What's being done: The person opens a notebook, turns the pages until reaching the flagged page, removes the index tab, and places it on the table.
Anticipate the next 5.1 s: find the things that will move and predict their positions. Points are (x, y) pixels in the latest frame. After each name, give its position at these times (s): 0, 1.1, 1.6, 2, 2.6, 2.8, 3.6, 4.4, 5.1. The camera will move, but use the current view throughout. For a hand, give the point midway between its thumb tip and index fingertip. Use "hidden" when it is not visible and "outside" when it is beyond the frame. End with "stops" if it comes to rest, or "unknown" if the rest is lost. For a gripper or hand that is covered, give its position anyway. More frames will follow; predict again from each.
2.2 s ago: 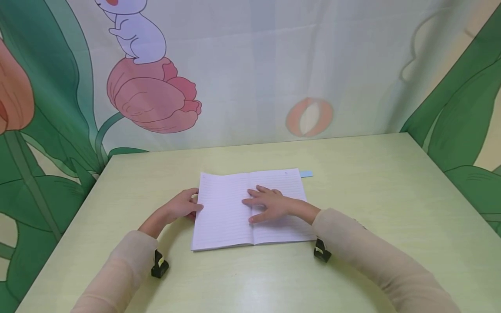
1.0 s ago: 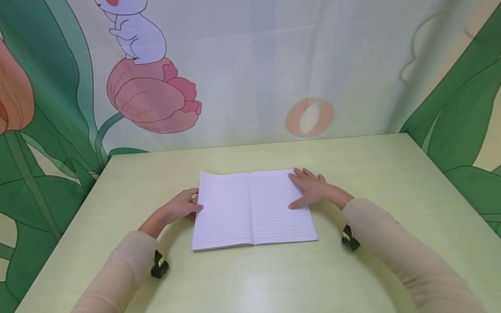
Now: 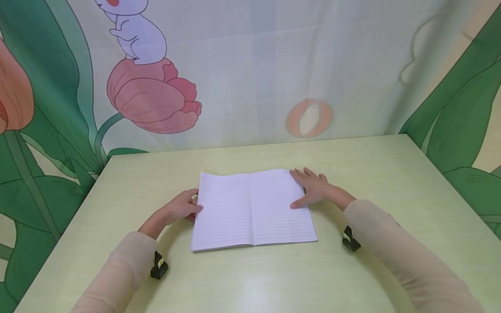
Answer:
right hand: (288, 185) (272, 179) (265, 165) (253, 167) (239, 183) (238, 186) (252, 189) (284, 185) unknown

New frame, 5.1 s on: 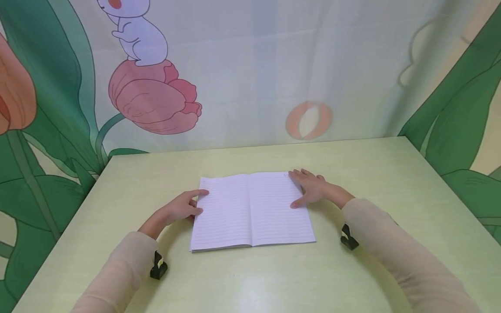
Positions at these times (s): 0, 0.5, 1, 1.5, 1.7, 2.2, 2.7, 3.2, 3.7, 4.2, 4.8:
left hand: (210, 199) (210, 199) (210, 198) (210, 198) (210, 198) (210, 198) (207, 186) (208, 194) stops

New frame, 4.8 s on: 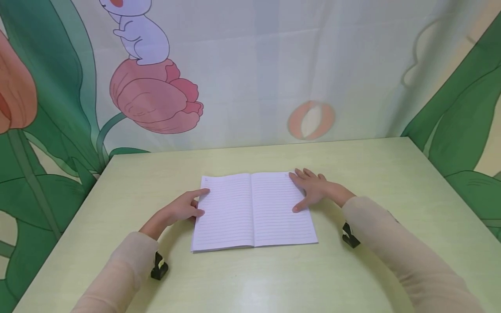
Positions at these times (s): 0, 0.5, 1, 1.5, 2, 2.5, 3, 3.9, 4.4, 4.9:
left hand: (211, 198) (211, 199) (212, 199) (211, 198) (211, 198) (211, 198) (209, 188) (211, 198) stops

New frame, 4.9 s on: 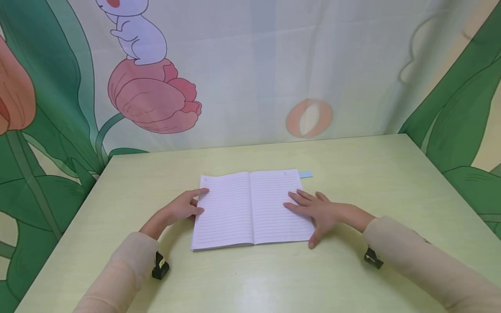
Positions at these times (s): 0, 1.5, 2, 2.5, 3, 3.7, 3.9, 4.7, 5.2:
right hand: (292, 219) (284, 210) (266, 208) (247, 211) (241, 221) (240, 223) (246, 220) (288, 211) unknown

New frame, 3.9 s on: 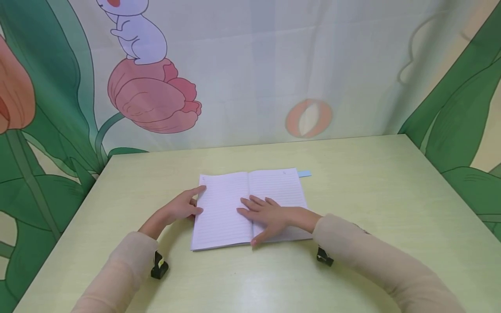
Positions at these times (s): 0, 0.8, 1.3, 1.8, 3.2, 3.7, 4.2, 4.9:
right hand: (245, 220) (287, 211) unknown

